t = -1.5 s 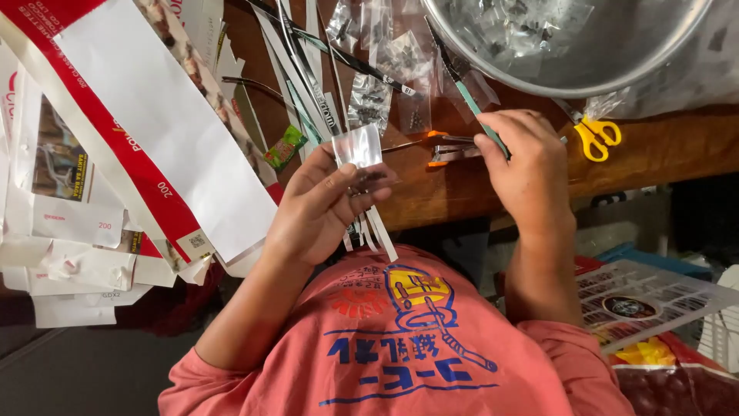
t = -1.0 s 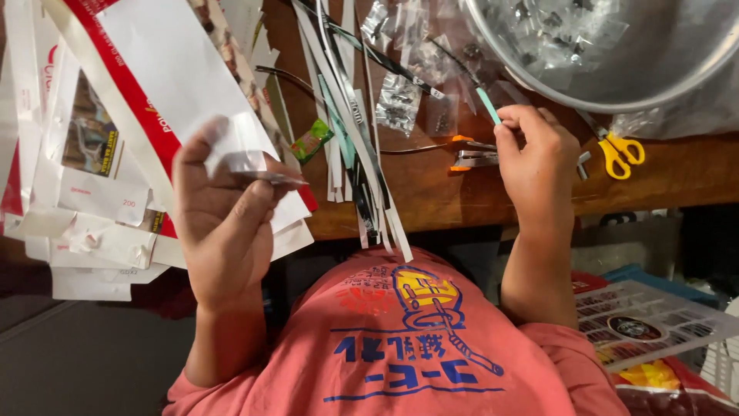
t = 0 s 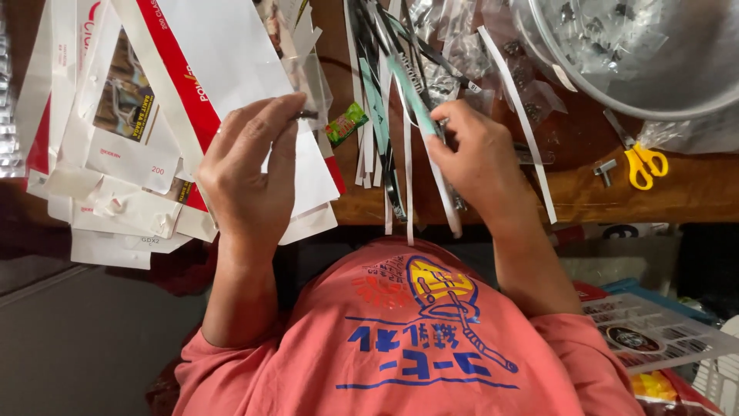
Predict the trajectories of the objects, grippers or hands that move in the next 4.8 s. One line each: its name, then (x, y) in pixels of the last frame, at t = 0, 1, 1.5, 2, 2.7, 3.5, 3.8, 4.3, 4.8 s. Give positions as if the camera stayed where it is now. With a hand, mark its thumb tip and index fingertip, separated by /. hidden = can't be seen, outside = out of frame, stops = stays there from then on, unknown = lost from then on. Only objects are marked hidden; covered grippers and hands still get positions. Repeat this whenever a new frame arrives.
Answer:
mint green and black paper strip: (410, 95) hidden hidden hidden hidden (446, 152) stops
curved white paper strip: (518, 113) (434, 91) (481, 137) (481, 137) hidden hidden hidden hidden hidden
left hand: (288, 117)/(296, 98) (371, 110)/(392, 91) (428, 116)/(447, 88) (376, 126)/(398, 104) (419, 147)/(442, 126) (425, 72)/(426, 81) (429, 73)/(427, 91) (394, 64)/(386, 47) (404, 59)/(424, 54)
right hand: (432, 139)/(436, 122) (453, 134)/(450, 119) (589, 148)/(571, 127) (572, 169)/(546, 149) (559, 178)/(535, 157) (533, 173)/(522, 158) (499, 113)/(504, 89) (479, 97)/(481, 102) (448, 98)/(465, 87)

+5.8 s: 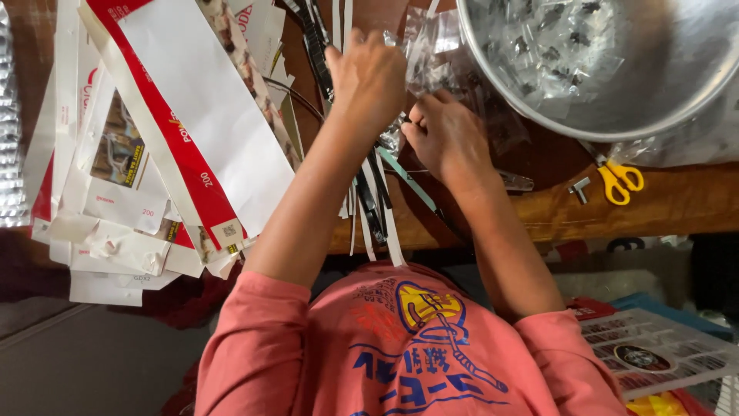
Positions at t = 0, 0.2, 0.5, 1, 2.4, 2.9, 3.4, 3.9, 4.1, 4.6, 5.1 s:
long white paper strip: hidden hidden hidden hidden (95, 101) (276, 84) (376, 88) (415, 86) (432, 92) (451, 85) (490, 94)
small clear packet of dark bits: hidden hidden hidden hidden (266, 205) (352, 190) (383, 186) (383, 182) (389, 186) (396, 189) (401, 194)
small clear packet of dark bits: hidden hidden hidden hidden hidden (408, 178) (392, 167) (384, 172) (389, 175) (401, 182) (405, 190)
left hand: (387, 88)/(390, 85) (391, 85)/(397, 83) (383, 74)/(391, 81) (400, 31)/(376, 47) (229, 195)/(199, 134) (332, 164)/(331, 139) (380, 152)/(389, 136) (393, 178)/(390, 138) (390, 168)/(388, 151) (393, 164)/(396, 164) (399, 170)/(399, 165)
right hand: (406, 123)/(417, 119) (409, 125)/(416, 120) (417, 127)/(423, 122) (384, 152)/(389, 153) (341, 147)/(329, 141) (427, 170)/(426, 155) (398, 155)/(399, 149) (382, 164)/(386, 163) (392, 167)/(397, 163) (420, 156)/(417, 165) (412, 166)/(415, 171)

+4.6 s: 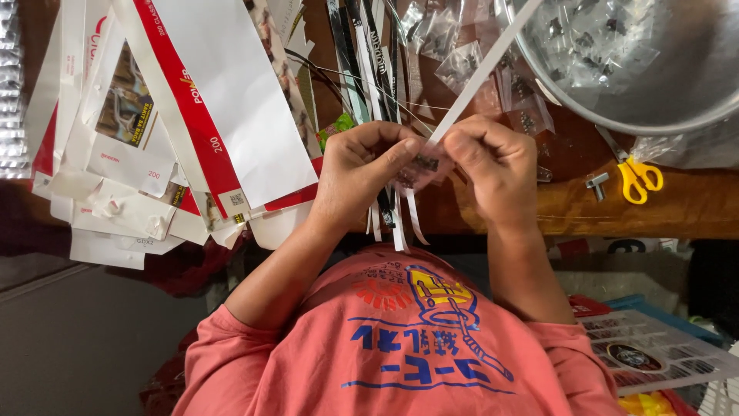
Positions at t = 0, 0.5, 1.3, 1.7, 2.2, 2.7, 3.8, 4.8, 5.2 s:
orange-tipped metal stapler: (542, 174) hidden hidden hidden hidden hidden hidden (504, 155) (492, 149)
long white paper strip: (491, 60) (533, 73) (553, 74) (562, 85) (550, 79) (564, 84) (542, 83) (549, 79) (567, 84)
small clear packet of dark bits: (420, 169) (426, 174) (422, 179) (422, 178) (422, 181) (424, 182) (422, 171) (438, 162) (439, 165)
small clear packet of dark bits: (426, 162) (430, 170) (432, 171) (433, 170) (433, 173) (437, 175) (430, 165) (446, 156) (446, 158)
left hand: (421, 141)/(423, 142) (426, 148)/(425, 144) (427, 140)/(437, 148) (426, 152)/(430, 146) (429, 150)/(429, 148) (430, 145)/(433, 151) (431, 146)/(431, 141) (440, 137)/(442, 131) (446, 137)/(449, 131)
right hand: (448, 136)/(443, 146) (441, 145)/(443, 150) (445, 150)/(460, 153) (443, 150)/(458, 152) (453, 151)/(459, 156) (451, 155)/(465, 152) (483, 152)/(487, 140) (497, 171)/(487, 141) (468, 172)/(466, 142)

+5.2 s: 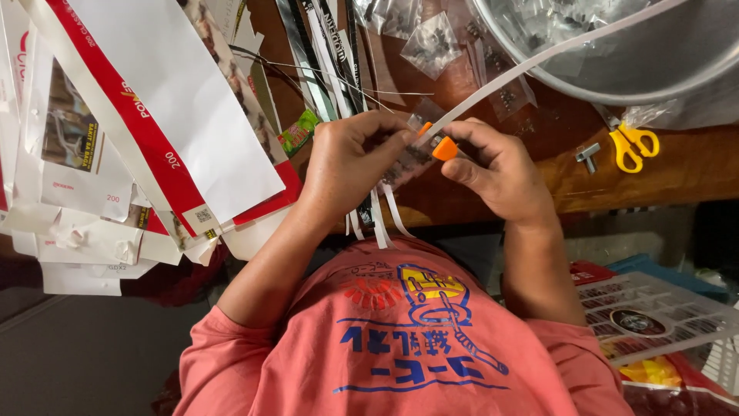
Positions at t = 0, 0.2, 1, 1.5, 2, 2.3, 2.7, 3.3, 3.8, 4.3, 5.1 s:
orange-tipped metal stapler: (455, 146) (453, 150) (458, 149) (463, 150) (516, 145) (525, 146) (551, 161) stops
long white paper strip: (537, 59) (549, 63) (555, 71) (564, 77) (454, 56) (376, 34) (360, 28) (370, 32) (401, 30) (398, 26) (431, 41)
small clear packet of dark bits: (405, 163) (407, 166) (415, 169) (419, 168) (403, 142) (359, 128) (359, 127) (372, 134) (399, 137) (402, 156) (409, 159)
small clear packet of dark bits: (426, 113) (426, 113) (426, 113) (426, 113) (426, 113) (426, 113) (426, 113) (439, 122) (433, 139) (421, 132) (448, 138)
small clear packet of dark bits: (412, 155) hidden hidden hidden (411, 137) (368, 115) (362, 113) (377, 121) hidden hidden hidden
left hand: (409, 131)/(412, 125) (412, 133)/(414, 127) (415, 141)/(418, 134) (424, 145)/(425, 136) (394, 120)/(394, 111) (343, 97)/(343, 97) (347, 108)/(341, 79) (365, 126)/(344, 60) (425, 151)/(411, 114) (403, 132)/(401, 120) (400, 147)/(389, 93)
right hand: (438, 166)/(435, 131) (427, 175)/(435, 134) (432, 169)/(444, 145) (432, 168)/(446, 142) (486, 161)/(509, 119) (504, 162)/(526, 122) (418, 124)/(443, 101) (438, 136)/(450, 126) (453, 148)/(423, 97) (438, 150)/(437, 134) (466, 135)/(462, 133)

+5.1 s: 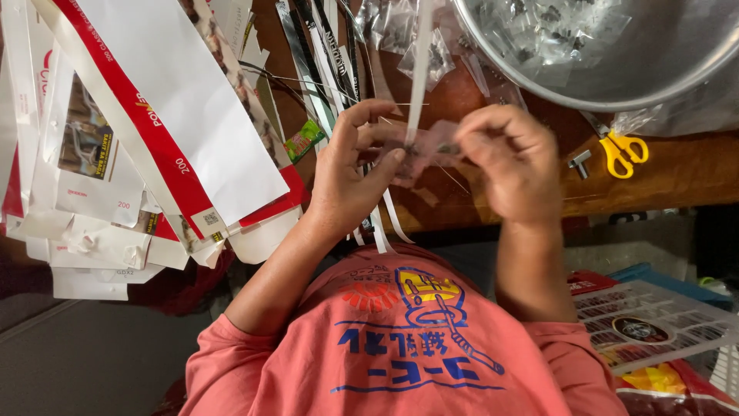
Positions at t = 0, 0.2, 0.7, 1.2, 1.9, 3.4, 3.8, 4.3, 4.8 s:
long white paper strip: (423, 52) (444, 52) (495, 60) (508, 61) (488, 62) (463, 64) (465, 63) (499, 72) (528, 77)
small clear packet of dark bits: (404, 162) (414, 159) (408, 171) (413, 167) (409, 166) (414, 170) (418, 167) stops
small clear packet of dark bits: (442, 143) (427, 143) (423, 132) (437, 119) (427, 142) (424, 155) (428, 154) (422, 164) (427, 162)
left hand: (396, 151)/(385, 100) (407, 157)/(406, 126) (408, 147)/(412, 138) (411, 162)/(412, 140) (403, 153)/(410, 136) (413, 153)/(424, 145) (413, 151)/(426, 141) (405, 152)/(415, 144) (415, 165)/(418, 155)
right hand: (457, 138)/(454, 137) (442, 133)/(440, 134) (440, 119)/(455, 123) (455, 114)/(467, 119) (447, 147)/(461, 152) (430, 144)/(438, 146) (439, 133)/(438, 142) (419, 149)/(437, 140) (431, 148)/(441, 134)

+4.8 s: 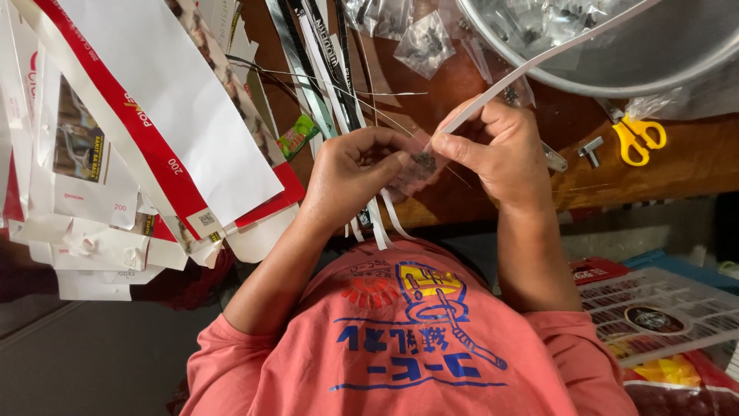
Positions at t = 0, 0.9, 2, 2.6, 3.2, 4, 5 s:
orange-tipped metal stapler: (553, 157) (553, 157) (530, 141) (478, 151) (458, 153) (459, 150) (499, 157)
long white paper strip: (531, 65) (533, 65) (523, 60) (565, 73) (575, 77) (585, 91) (455, 29)
small clear packet of dark bits: (417, 169) (419, 169) (410, 164) (419, 157) (414, 160) (414, 160) (398, 147)
small clear packet of dark bits: (423, 159) (426, 161) (422, 157) (427, 152) hidden hidden (410, 134)
left hand: (410, 162)/(414, 152) (408, 154)/(407, 146) (402, 148)/(405, 139) (405, 144)/(408, 138) (412, 147)/(416, 140) (410, 147)/(414, 140) (386, 128)/(386, 119)
right hand: (428, 143)/(438, 129) (428, 145)/(439, 130) (508, 154)/(536, 120) (462, 173)/(468, 134) (442, 168)/(449, 140) (440, 161)/(452, 147) (539, 135)/(539, 114)

